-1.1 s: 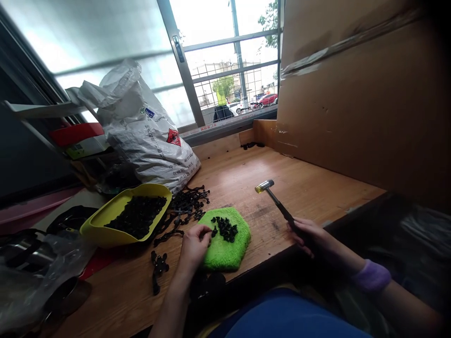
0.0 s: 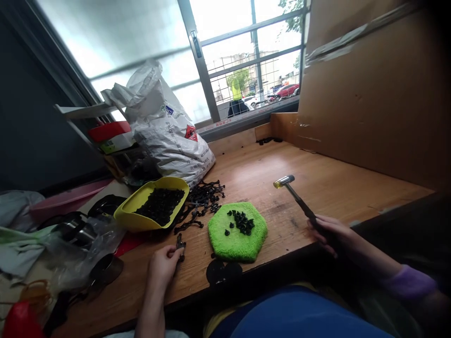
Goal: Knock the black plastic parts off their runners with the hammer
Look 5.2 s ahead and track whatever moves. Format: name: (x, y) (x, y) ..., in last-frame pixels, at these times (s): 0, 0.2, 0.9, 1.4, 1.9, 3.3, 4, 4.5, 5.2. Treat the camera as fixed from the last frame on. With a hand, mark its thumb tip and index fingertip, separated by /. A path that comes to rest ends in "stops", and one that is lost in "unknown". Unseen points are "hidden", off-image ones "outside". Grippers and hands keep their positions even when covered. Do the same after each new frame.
small hammer with yellow face: (307, 211) (306, 211) (307, 210) (305, 211) (255, 229) (272, 225) (264, 212) (263, 211) (287, 211)
black plastic runner: (180, 247) (186, 250) (219, 229) (219, 229) (217, 232) (222, 230) (221, 228) (222, 228) (172, 295)
left hand: (182, 247)/(178, 252) (190, 245)/(187, 243) (220, 224)/(217, 220) (222, 224)/(217, 223) (222, 224)/(214, 224) (226, 227)/(221, 222) (225, 225)/(221, 220) (227, 226)/(222, 221) (171, 307)/(170, 289)
right hand: (311, 217)/(312, 228) (312, 218)/(314, 230) (313, 218)/(310, 228) (313, 219)/(313, 230) (271, 239)/(273, 244) (286, 234)/(286, 242) (276, 221)/(281, 230) (273, 222)/(277, 230) (300, 221)/(302, 233)

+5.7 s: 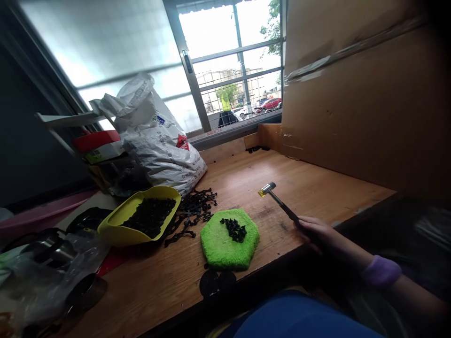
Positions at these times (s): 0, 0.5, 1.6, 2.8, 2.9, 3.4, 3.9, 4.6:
black plastic runner: (180, 236) (180, 236) (180, 236) (179, 257) (180, 254) (182, 263) (178, 263) (209, 239)

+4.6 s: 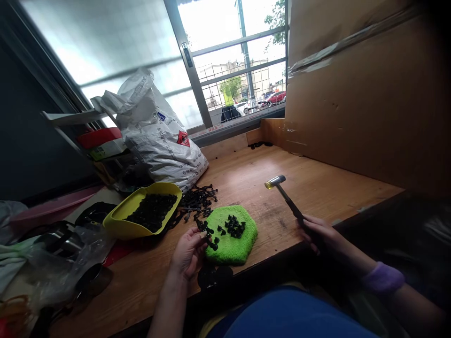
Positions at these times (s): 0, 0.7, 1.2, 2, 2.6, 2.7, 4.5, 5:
small hammer with yellow face: (296, 212) (295, 212) (247, 234) (258, 222) (253, 221) (250, 215) (242, 223) (287, 211)
left hand: (207, 234)/(202, 230) (210, 235)/(205, 233) (210, 235)/(204, 234) (211, 232)/(209, 228) (214, 231)/(211, 227) (213, 230)/(211, 227) (210, 238)/(207, 232) unknown
right hand: (300, 220)/(297, 226) (300, 220)/(296, 227) (263, 240)/(265, 246) (271, 231)/(266, 234) (265, 229)/(266, 235) (261, 223)/(259, 227) (256, 229)/(257, 233) (294, 217)/(295, 227)

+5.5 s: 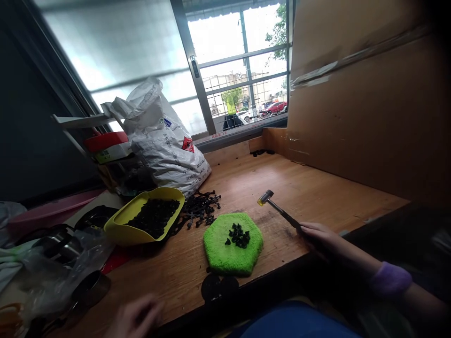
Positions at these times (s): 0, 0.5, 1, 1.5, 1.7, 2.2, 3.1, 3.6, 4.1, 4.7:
small hammer with yellow face: (291, 221) (296, 220) (294, 220) (294, 220) (293, 219) (292, 220) (258, 222) (254, 229) (277, 220) (269, 216)
black plastic runner: hidden (203, 224) (216, 225) (226, 227) (226, 227) (225, 226) (225, 232) (223, 231) (228, 226) (228, 227)
right hand: (299, 226)/(300, 236) (303, 228)/(304, 236) (301, 228)/(302, 236) (301, 228)/(303, 236) (302, 228)/(304, 237) (301, 228)/(303, 238) (271, 229)/(275, 235) (268, 233)/(278, 241) (290, 226)/(292, 238) (282, 224)/(284, 233)

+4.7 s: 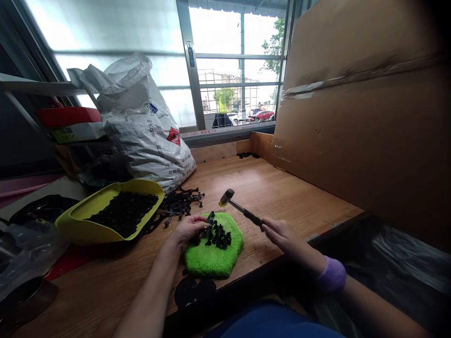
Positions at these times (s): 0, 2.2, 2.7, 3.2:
small hammer with yellow face: (252, 218) (282, 230) (285, 229) (289, 218)
right hand: (264, 227)/(264, 235) (291, 236)/(288, 242) (292, 233)/(292, 243) (298, 221)/(294, 232)

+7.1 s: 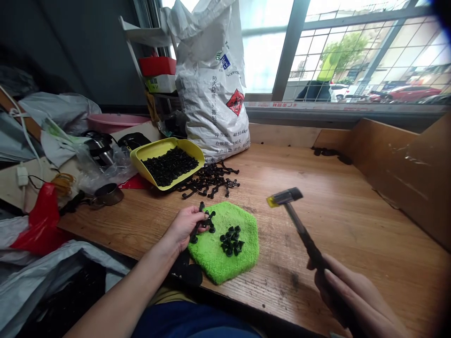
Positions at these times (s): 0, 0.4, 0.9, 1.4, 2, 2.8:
small hammer with yellow face: (311, 249) (264, 237) (248, 239) (245, 240) (254, 236) (245, 240)
right hand: (321, 272)/(304, 261) (282, 258)/(276, 264) (267, 255)/(269, 263) (267, 253)/(270, 261) (269, 253)/(274, 263) (267, 254)/(268, 260)

